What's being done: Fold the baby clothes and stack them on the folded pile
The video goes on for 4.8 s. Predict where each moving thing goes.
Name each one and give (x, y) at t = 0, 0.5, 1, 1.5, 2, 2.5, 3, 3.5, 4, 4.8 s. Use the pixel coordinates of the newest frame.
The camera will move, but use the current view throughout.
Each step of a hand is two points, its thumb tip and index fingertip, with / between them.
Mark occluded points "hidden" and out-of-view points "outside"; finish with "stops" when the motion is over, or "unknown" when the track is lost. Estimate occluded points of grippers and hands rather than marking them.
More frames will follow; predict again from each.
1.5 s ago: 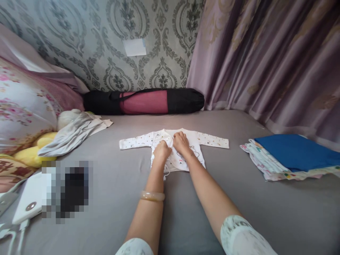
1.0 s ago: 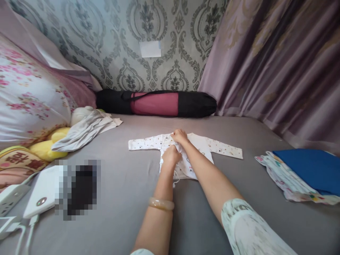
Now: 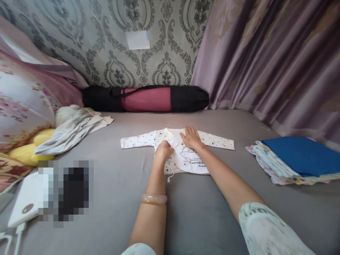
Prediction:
left hand: (171, 152)/(170, 149) (171, 147)/(169, 144) (181, 155)/(179, 152) (177, 175)/(178, 164) (175, 179)/(174, 177) (168, 179)/(171, 179) (176, 151)/(175, 146) (157, 163)/(151, 162) (162, 168)/(154, 159) (160, 172)/(159, 171)
right hand: (181, 133)/(186, 128) (186, 135)/(187, 128) (185, 155)/(185, 145) (190, 185)/(183, 169) (181, 172)/(179, 170) (180, 173)/(180, 172) (182, 174)/(179, 171) (209, 155)/(211, 162) (202, 167)/(212, 174) (205, 172)/(214, 176)

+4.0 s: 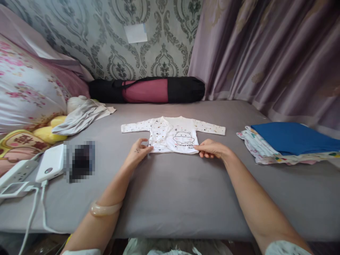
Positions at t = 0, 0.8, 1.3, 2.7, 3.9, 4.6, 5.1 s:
left hand: (155, 146)/(149, 141) (153, 150)/(153, 150) (153, 149)/(153, 151) (181, 134)/(184, 131) (198, 132)/(195, 122) (169, 121)/(167, 119) (171, 124)/(172, 123)
right hand: (191, 148)/(200, 154) (195, 153)/(201, 154) (193, 151)/(201, 155) (220, 129)/(222, 127) (206, 112)/(205, 112) (188, 114)/(182, 117) (199, 115)/(194, 115)

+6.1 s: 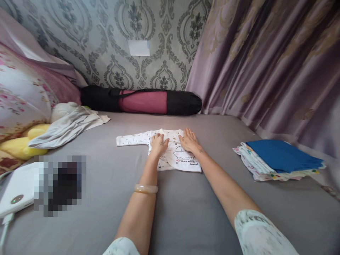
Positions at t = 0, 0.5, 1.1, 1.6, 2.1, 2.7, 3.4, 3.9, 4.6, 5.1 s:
left hand: (168, 139)/(166, 138) (156, 135)/(154, 133) (147, 133)/(148, 132) (134, 134)/(135, 133) (123, 140)/(118, 140) (125, 141)/(122, 140) (123, 130)/(126, 124) (138, 124)/(140, 121) (154, 121)/(159, 124) (155, 142)/(159, 134)
right hand: (181, 136)/(185, 131) (173, 136)/(176, 131) (162, 137)/(164, 132) (155, 138)/(159, 132) (144, 139)/(149, 132) (146, 138)/(149, 132) (144, 140)/(146, 132) (161, 130)/(159, 126) (177, 129)/(173, 130) (177, 135)/(176, 131)

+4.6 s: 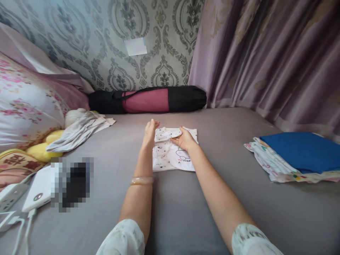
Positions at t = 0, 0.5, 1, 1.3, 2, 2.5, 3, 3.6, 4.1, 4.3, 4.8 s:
left hand: (154, 120)/(159, 123) (157, 142)/(161, 133) (163, 132)/(166, 126) (170, 136)/(170, 131) (167, 136)/(164, 132) (164, 136)/(161, 132) (163, 137)/(160, 131) (172, 160)/(172, 149) (159, 174)/(161, 169) (157, 172)/(158, 173) (155, 163)/(159, 161)
right hand: (179, 127)/(174, 129) (179, 133)/(179, 129) (181, 132)/(181, 126) (172, 139)/(170, 131) (174, 137)/(174, 132) (180, 135)/(183, 129) (181, 135)/(183, 129) (178, 161)/(176, 150) (198, 174)/(191, 169) (203, 172)/(194, 171) (199, 164)/(192, 162)

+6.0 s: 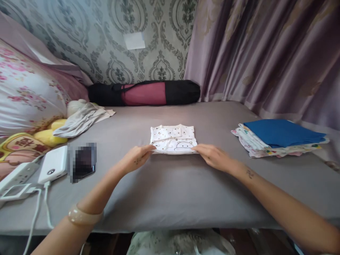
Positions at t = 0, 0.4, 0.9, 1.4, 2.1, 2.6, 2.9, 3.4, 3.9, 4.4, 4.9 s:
white patterned baby shirt: (173, 140) (173, 136) (174, 133) (174, 133) (173, 134) stops
left hand: (152, 152)/(156, 151) (154, 132)/(157, 130) (156, 127)/(157, 127) (155, 126)/(155, 128) (153, 128)/(152, 127) (168, 126)/(167, 122) (169, 132)/(166, 128) (169, 131)/(167, 126) (166, 132)/(161, 127) (161, 132)/(155, 127) (158, 130)/(155, 125)
right hand: (201, 153)/(190, 152) (194, 133)/(185, 129) (191, 127)/(186, 127) (189, 125)/(188, 126) (191, 126)/(192, 125) (174, 127)/(173, 121) (172, 134)/(169, 128) (172, 133)/(170, 126) (175, 132)/(178, 126) (183, 131)/(188, 125) (182, 130)/(186, 124)

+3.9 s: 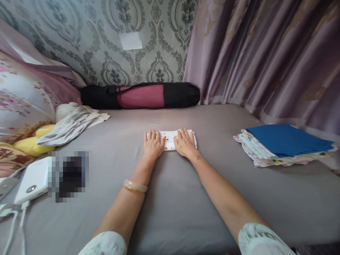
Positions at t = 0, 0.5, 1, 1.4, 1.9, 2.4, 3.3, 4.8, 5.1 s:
left hand: (165, 138)/(159, 132) (159, 138)/(153, 133) (156, 136)/(153, 131) (155, 138)/(154, 134) (153, 138)/(155, 135) (149, 135)/(152, 130) (139, 133)/(143, 128) (167, 139)/(167, 134) (166, 139)/(163, 133)
right hand: (175, 139)/(177, 131) (183, 137)/(188, 130) (181, 136)/(186, 129) (180, 137)/(184, 131) (174, 138)/(174, 132) (162, 141)/(163, 134) (149, 140)/(153, 133) (170, 140)/(167, 133) (173, 138)/(174, 132)

